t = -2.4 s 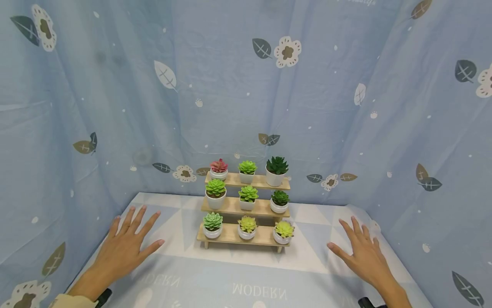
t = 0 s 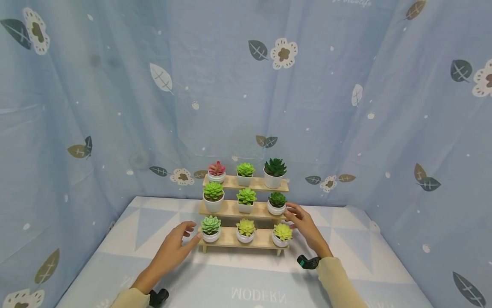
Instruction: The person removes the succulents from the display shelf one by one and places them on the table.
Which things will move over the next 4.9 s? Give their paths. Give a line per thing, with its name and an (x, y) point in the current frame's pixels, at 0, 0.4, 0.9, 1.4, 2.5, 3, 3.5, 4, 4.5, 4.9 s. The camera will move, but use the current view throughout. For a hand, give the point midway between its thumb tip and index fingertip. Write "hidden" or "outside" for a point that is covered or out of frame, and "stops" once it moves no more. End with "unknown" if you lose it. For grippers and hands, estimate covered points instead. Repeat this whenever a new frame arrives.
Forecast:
pale green succulent in white pot: (211, 228) (211, 228) (211, 228) (210, 229) (208, 228) (201, 230) (190, 238) (178, 246) (170, 253) (165, 253)
left hand: (197, 228) (200, 227) (204, 229) (206, 227) (208, 227) (202, 228) (191, 238) (179, 246) (171, 253) (165, 254)

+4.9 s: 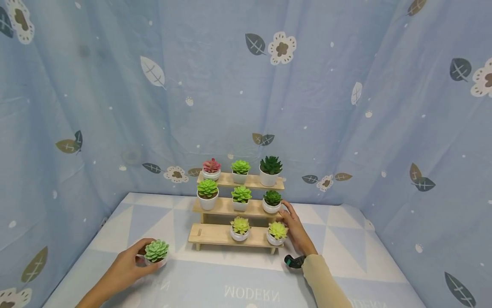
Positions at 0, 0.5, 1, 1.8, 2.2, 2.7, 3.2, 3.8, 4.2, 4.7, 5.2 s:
pale green succulent in white pot: (157, 252) (149, 251) (147, 253) (142, 257) stops
left hand: (157, 253) (150, 252) (147, 253) (146, 242) (166, 225) (194, 219) (212, 223) (226, 221) (235, 226) (237, 228) (239, 229)

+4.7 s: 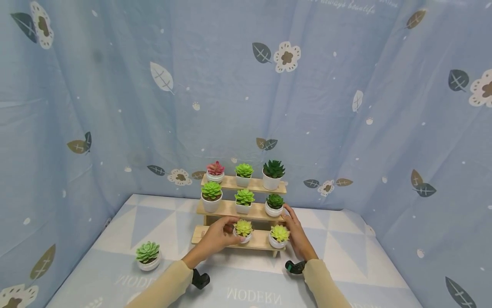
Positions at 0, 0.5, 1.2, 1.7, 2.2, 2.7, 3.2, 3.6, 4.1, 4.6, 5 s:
yellow-green brown-tipped succulent in white pot: (244, 231) (244, 232) (238, 234) (224, 236) (207, 246) (196, 253) (190, 258) stops
left hand: (240, 230) (242, 231) (237, 234) (223, 235) (206, 245) (195, 252) (189, 258) (188, 259) (186, 259) (189, 254) (197, 244)

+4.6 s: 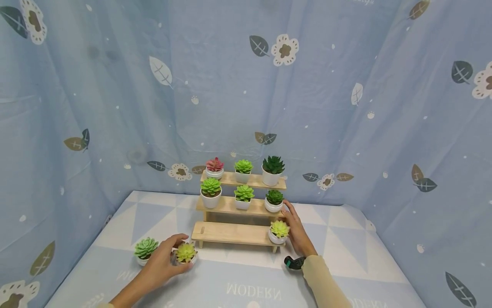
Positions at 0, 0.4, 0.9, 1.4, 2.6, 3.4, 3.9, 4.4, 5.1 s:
bright yellow-green succulent in white pot: (279, 232) (279, 232) (279, 232) (279, 232) (280, 232) (279, 232) (279, 232) (276, 231) (261, 229)
left hand: (189, 250) (196, 240) (219, 231) (238, 229) (270, 226) (279, 231) (279, 233) (276, 232) (260, 229)

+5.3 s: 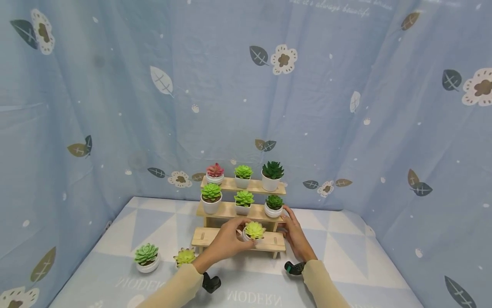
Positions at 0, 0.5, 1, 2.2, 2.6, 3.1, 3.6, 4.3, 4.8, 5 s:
bright yellow-green succulent in white pot: (254, 233) (244, 234) (231, 241) (217, 257) stops
left hand: (254, 233) (243, 234) (230, 241) (215, 258) (215, 260) (213, 263) (213, 263) (206, 224) (204, 210) (202, 207)

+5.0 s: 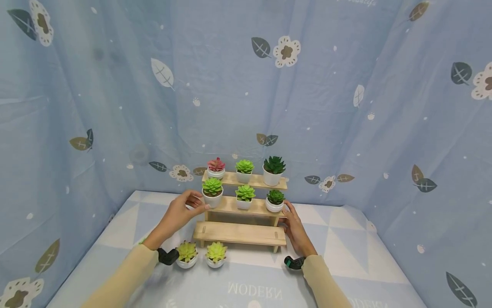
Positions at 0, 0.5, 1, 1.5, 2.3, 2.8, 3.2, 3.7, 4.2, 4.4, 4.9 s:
lime green succulent in tall round white pot: (212, 192) (212, 192) (212, 191) (212, 191) (212, 191) (212, 191) (213, 193) (216, 197) (221, 205) (223, 207) (230, 218)
left hand: (203, 202) (203, 196) (206, 191) (207, 189) (211, 188) (211, 190) (213, 192) (216, 195) (221, 203) (223, 207) (231, 218)

